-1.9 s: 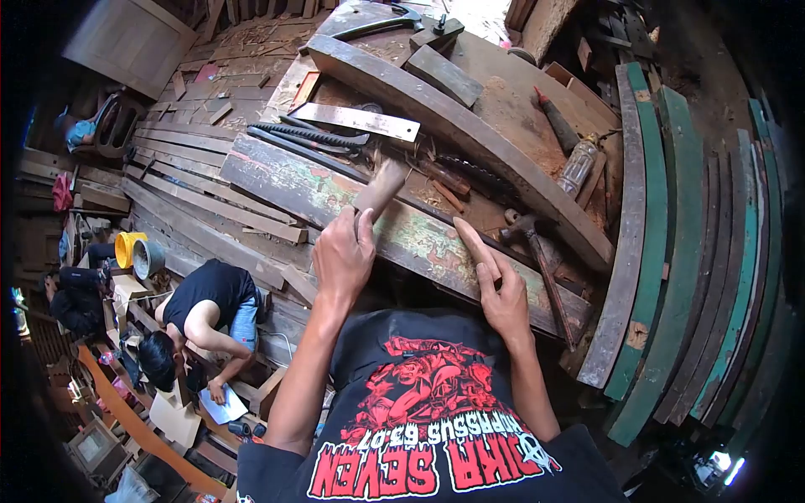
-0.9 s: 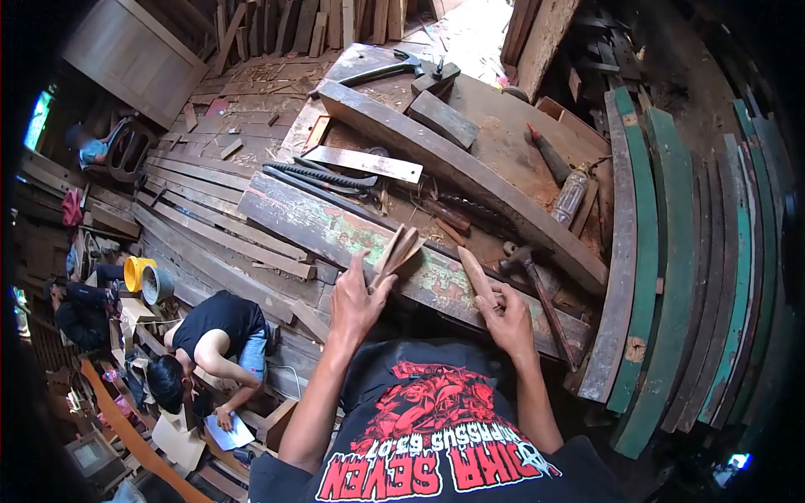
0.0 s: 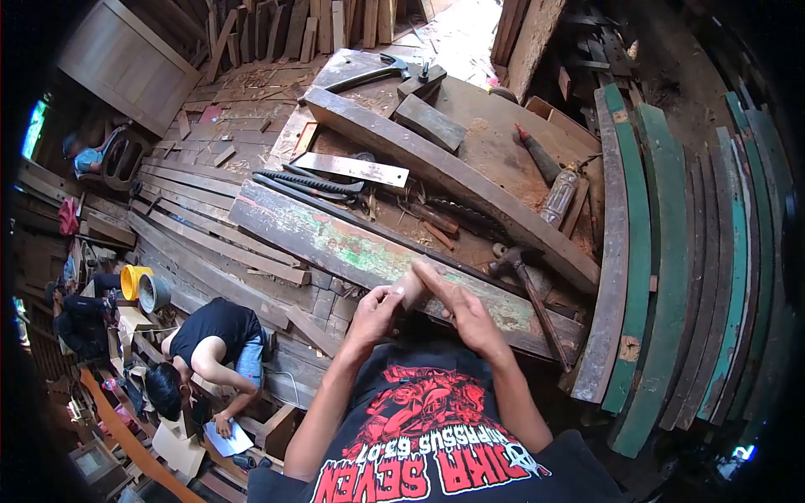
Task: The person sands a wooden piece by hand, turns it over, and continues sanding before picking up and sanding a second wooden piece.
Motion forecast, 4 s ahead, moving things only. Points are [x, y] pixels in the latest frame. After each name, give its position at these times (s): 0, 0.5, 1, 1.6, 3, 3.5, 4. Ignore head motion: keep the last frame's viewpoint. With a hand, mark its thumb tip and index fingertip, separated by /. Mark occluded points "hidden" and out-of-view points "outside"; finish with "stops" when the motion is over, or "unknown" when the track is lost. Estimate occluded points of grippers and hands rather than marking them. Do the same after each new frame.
folded sandpaper: [407, 290] [414, 289] [417, 291] [417, 292] [420, 296] [415, 305] [423, 316]
tapered wooden piece: [436, 285] [431, 298] [434, 300] [454, 294] [501, 284] [443, 282] [449, 291]
left hand: [400, 289]/[404, 298] [414, 303]/[419, 307] [409, 299]/[418, 314] [403, 298]/[417, 306] [422, 323]/[422, 319] [416, 326]/[424, 306] [425, 323]/[431, 310]
right hand: [450, 288]/[438, 284] [433, 318]/[442, 290] [441, 302]/[436, 285] [468, 284]/[436, 292] [464, 308]/[467, 333] [440, 305]/[439, 264] [449, 305]/[448, 280]

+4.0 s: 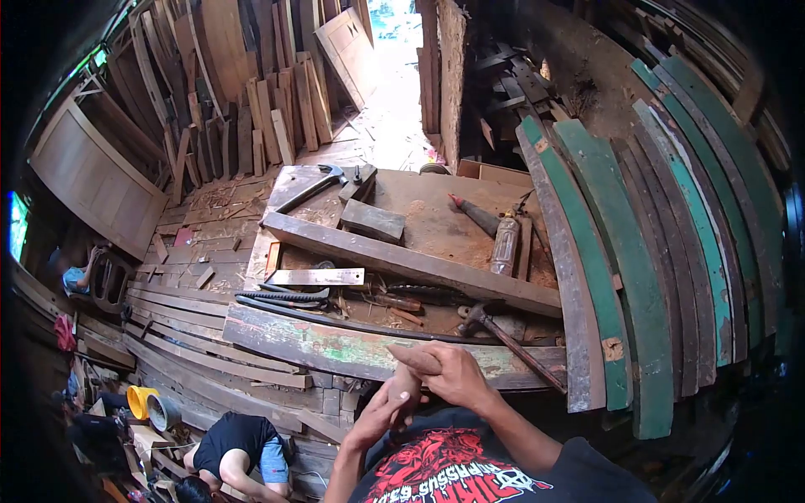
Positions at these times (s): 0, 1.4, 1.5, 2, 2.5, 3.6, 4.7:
folded sandpaper: [404, 386] [408, 369] [409, 369] [413, 368] [385, 364] [355, 363] [360, 355]
tapered wooden piece: [416, 360] [438, 336] [439, 336] [444, 332] [420, 353] [367, 360] [348, 384]
left hand: [406, 391]/[411, 380] [405, 381]/[415, 377] [410, 383]/[417, 382] [413, 384]/[426, 386] [385, 374]/[391, 379] [351, 369]/[361, 391] [352, 368]/[369, 381]
right hand: [419, 371]/[413, 352] [418, 354]/[418, 344] [418, 353]/[418, 342] [424, 350]/[423, 343] [418, 358]/[413, 339] [384, 374]/[367, 347] [354, 387]/[333, 359]

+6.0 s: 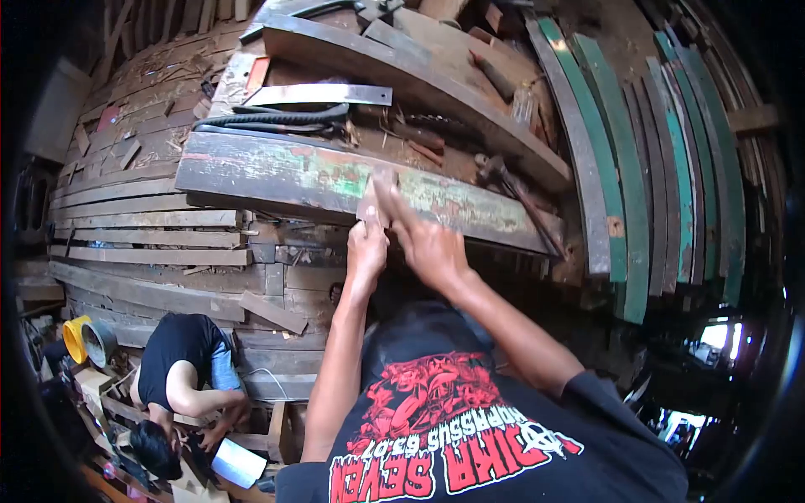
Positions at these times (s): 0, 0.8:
tapered wooden piece: [391, 202] [393, 174]
right hand: [399, 227]/[397, 182] [394, 196]/[393, 153]

